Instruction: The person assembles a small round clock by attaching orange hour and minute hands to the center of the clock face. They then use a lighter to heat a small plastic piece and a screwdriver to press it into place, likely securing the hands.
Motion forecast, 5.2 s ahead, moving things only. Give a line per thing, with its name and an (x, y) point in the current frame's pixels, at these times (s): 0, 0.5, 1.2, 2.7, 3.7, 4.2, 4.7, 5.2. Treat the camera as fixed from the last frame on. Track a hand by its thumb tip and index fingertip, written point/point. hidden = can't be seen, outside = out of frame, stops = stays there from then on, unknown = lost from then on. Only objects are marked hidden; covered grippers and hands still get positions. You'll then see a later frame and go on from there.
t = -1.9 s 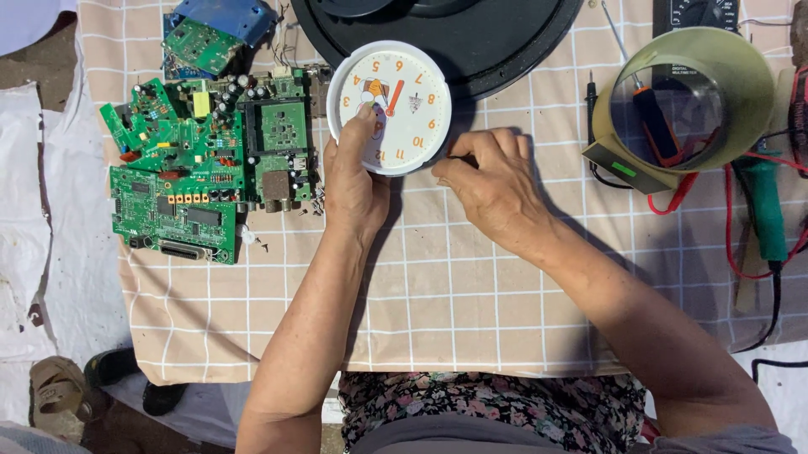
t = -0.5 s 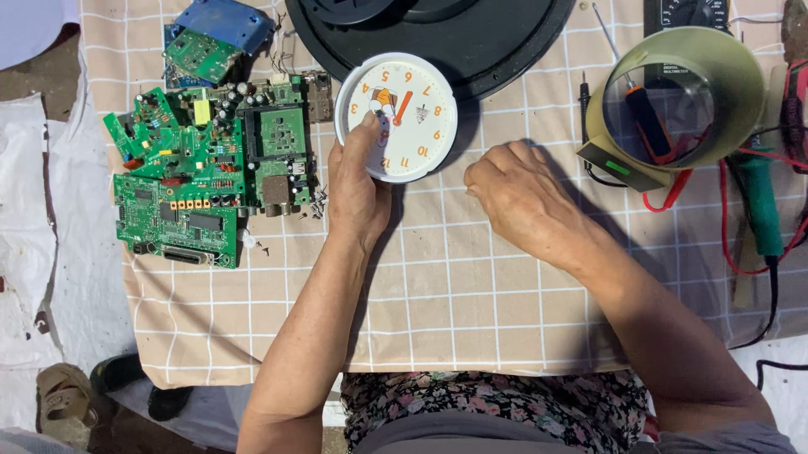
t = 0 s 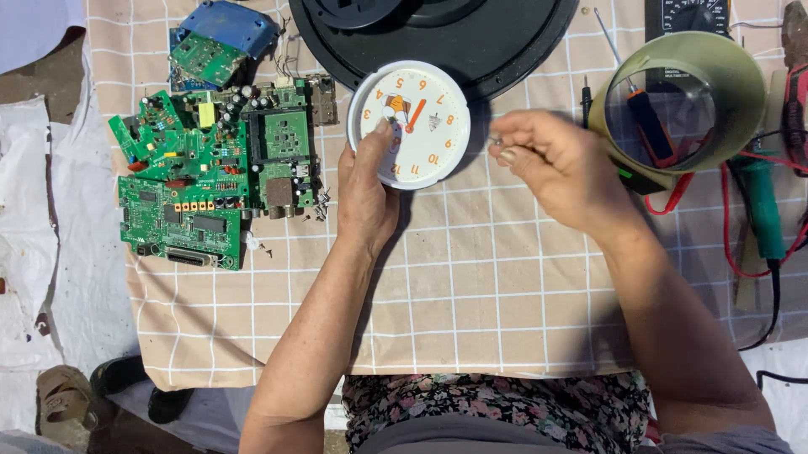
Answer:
small round white clock: (408, 125) (442, 146) (447, 149) (449, 151) (450, 152) (465, 161) stops
orange minute hand: (497, 145) (511, 125) (494, 136) (459, 157) (459, 161) (472, 171) hidden hidden
left hand: (387, 122)/(394, 114) (425, 136)/(424, 132) (433, 139)/(429, 135) (448, 150)/(434, 134) (454, 157)/(436, 141) (461, 172)/(445, 138) (465, 173)/(448, 138) (466, 175)/(451, 139)
right hand: (506, 155)/(493, 125) (519, 128)/(521, 120) (510, 138)/(510, 126) (481, 159)/(466, 168) (467, 174)/(464, 173) (479, 168)/(512, 101) (477, 171)/(500, 112) (479, 173)/(501, 118)

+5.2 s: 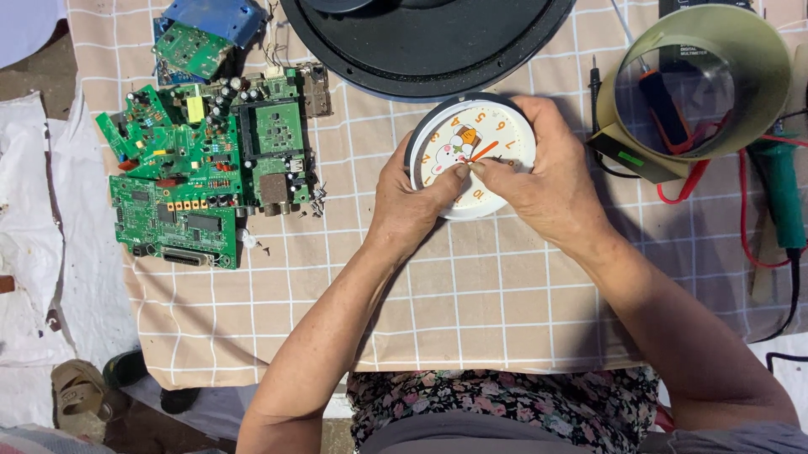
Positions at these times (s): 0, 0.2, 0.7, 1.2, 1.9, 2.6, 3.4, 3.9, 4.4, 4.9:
small round white clock: (471, 155) (473, 157) (468, 148) (454, 138) (449, 145) (448, 141) (447, 143) (419, 128) (261, 86) (276, 88)
orange minute hand: hidden hidden (513, 308) (513, 308) (514, 275) (518, 245) (513, 213) stops
olive green clock casing: (696, 90) (696, 90) (696, 90) (696, 90) (696, 90) (696, 90) (689, 103) (612, 148) (418, 203) (402, 190)
left hand: (466, 169)/(449, 129) (467, 172)/(451, 132) (464, 164)/(448, 129) (435, 143)/(440, 121) (437, 134)/(437, 131) (432, 139)/(436, 132) (431, 130)/(439, 129) (397, 124)/(408, 118) (235, 93)/(248, 79) (256, 110)/(257, 70)
right hand: (480, 166)/(502, 107) (487, 166)/(502, 106) (484, 157)/(499, 97) (527, 134)/(526, 126) (517, 316)/(498, 287) (530, 267)/(526, 244) (637, 192)/(662, 165) (589, 229)/(607, 203) (448, 270)/(440, 239) (649, 141)/(654, 129)

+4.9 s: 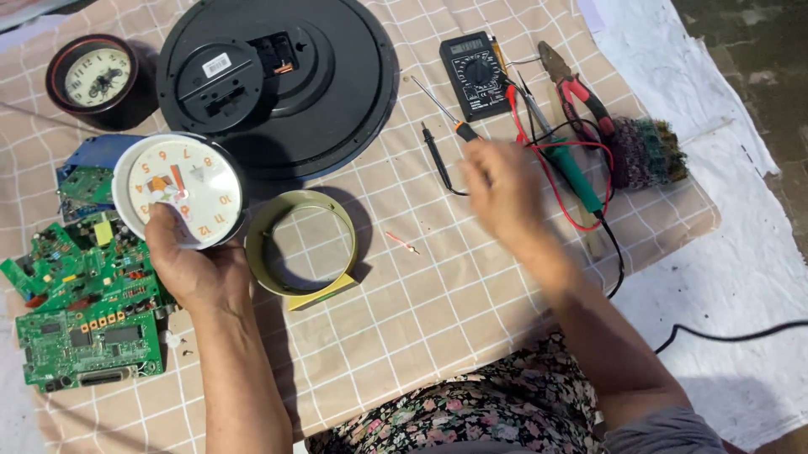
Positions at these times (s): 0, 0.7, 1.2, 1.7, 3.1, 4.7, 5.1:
small round white clock: (178, 190) (181, 189) (185, 189) (182, 192) (103, 163) (268, 331) (251, 348)
orange and black screwdriver: (461, 127) (507, 92) (718, 207) (634, 252) (515, 249) stops
long translucent glue stick: (582, 217) (582, 217) (582, 217) (582, 217) (593, 216) hidden (599, 227)
left hand: (161, 209)/(159, 182) (168, 206)/(171, 181) (177, 209)/(174, 178) (169, 210)/(166, 180) (80, 206)/(71, 162) (243, 331)/(233, 329) (217, 356)/(197, 342)
right hand: (466, 163)/(467, 155) (508, 139)/(509, 131) (803, 208)/outside (611, 254)/(626, 247) (596, 227)/(603, 214) unknown

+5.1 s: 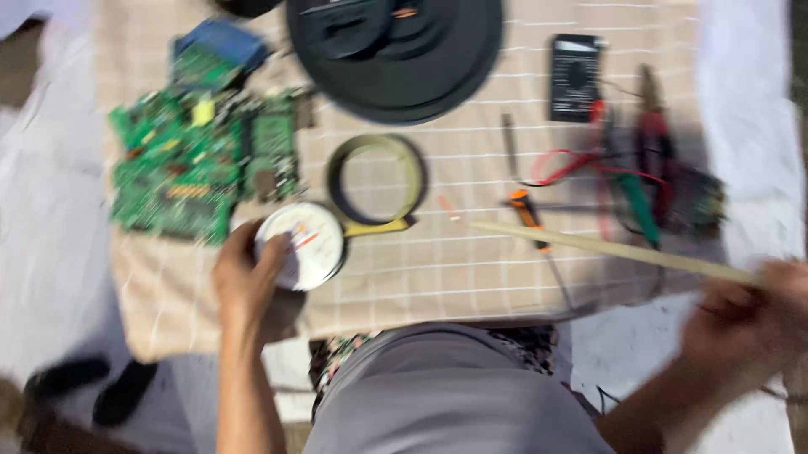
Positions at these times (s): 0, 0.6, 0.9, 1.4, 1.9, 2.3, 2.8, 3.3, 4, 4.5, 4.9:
long translucent glue stick: (625, 251) (348, 276) (314, 305) (336, 261) (354, 257) (295, 259) (422, 295) (415, 309) (423, 288) stops
orange lighter: (609, 63) (609, 63) (609, 63) (598, 61) (702, 44) (502, 267) (587, 284) (531, 287) (511, 276) (502, 274) (496, 276)
left hand: (279, 241)/(263, 224) (295, 268)/(316, 241) (259, 275)/(318, 237) (339, 270)/(362, 237) (354, 268)/(368, 239) (196, 240)/(205, 214) (364, 319)/(391, 330) (447, 315)/(456, 286) (440, 291)/(446, 265) stops
right hand: (773, 284)/(778, 279) (483, 229)/(482, 220) (635, 64)/(635, 55) (591, 74)/(612, 65) (669, 59)/(691, 64) (469, 276)/(466, 259) (538, 303)/(527, 275) (488, 300)/(483, 270) (522, 242)/(490, 279) (507, 244)/(481, 278) (502, 247)/(474, 278)

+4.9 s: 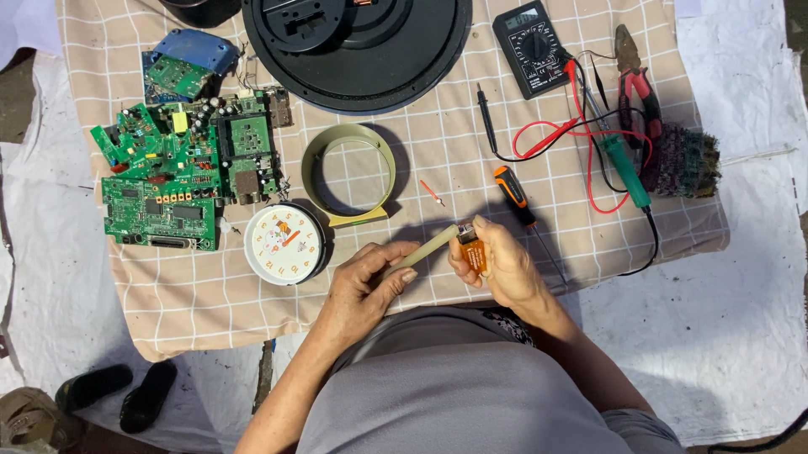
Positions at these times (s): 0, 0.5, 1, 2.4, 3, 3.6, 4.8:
orange and black screwdriver: (528, 222) (528, 222) (528, 222) (528, 222) (528, 222) (528, 222) (610, 206)
long translucent glue stick: (395, 270) (395, 270) (400, 270) (236, 267) (264, 278) (305, 275) (403, 279)
orange lighter: (472, 250) (472, 249) (475, 247) (582, 183) stops
left hand: (414, 269)/(417, 246) (414, 270)/(419, 247) (419, 268)/(422, 247) (245, 262)/(233, 240) (269, 270)/(256, 244) (315, 266)/(306, 237) (414, 287)/(418, 260)
right hand: (476, 221)/(453, 255) (476, 218)/(452, 253) (478, 218)/(456, 253) (423, 250)/(415, 246) (541, 180)/(535, 178) (644, 180)/(643, 173) (554, 220)/(546, 216)

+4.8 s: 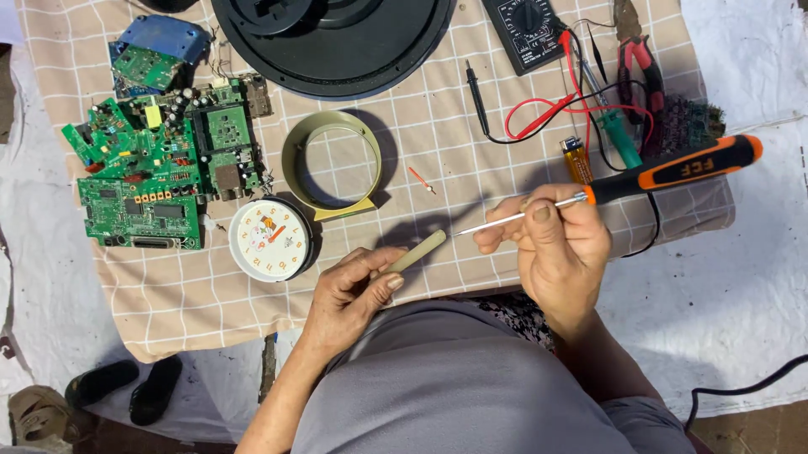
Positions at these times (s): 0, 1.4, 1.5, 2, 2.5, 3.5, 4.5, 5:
orange and black screwdriver: (600, 192) (568, 186) (565, 186) (554, 181) (538, 179) (628, 180) (527, 193) (527, 193)
long translucent glue stick: (388, 272) (382, 275) (382, 275) (383, 274) (385, 276) (391, 258) (399, 253) (402, 255)
orange lighter: (577, 163) (577, 163) (577, 163) (577, 163) (577, 163) (577, 163) (576, 158) (502, 214)
left hand: (399, 280)/(403, 253) (399, 282)/(404, 254) (400, 282)/(405, 255) (403, 276)/(407, 253) (409, 275)/(413, 254) (401, 262)/(404, 240) (406, 261)/(407, 240) (414, 260)/(415, 239)
right hand: (541, 207)/(534, 202) (522, 203)/(514, 203) (520, 202)/(513, 203) (517, 198)/(503, 203) (510, 196)/(497, 207) (584, 197)/(567, 200) (569, 172)/(590, 144) (494, 227)/(494, 203)

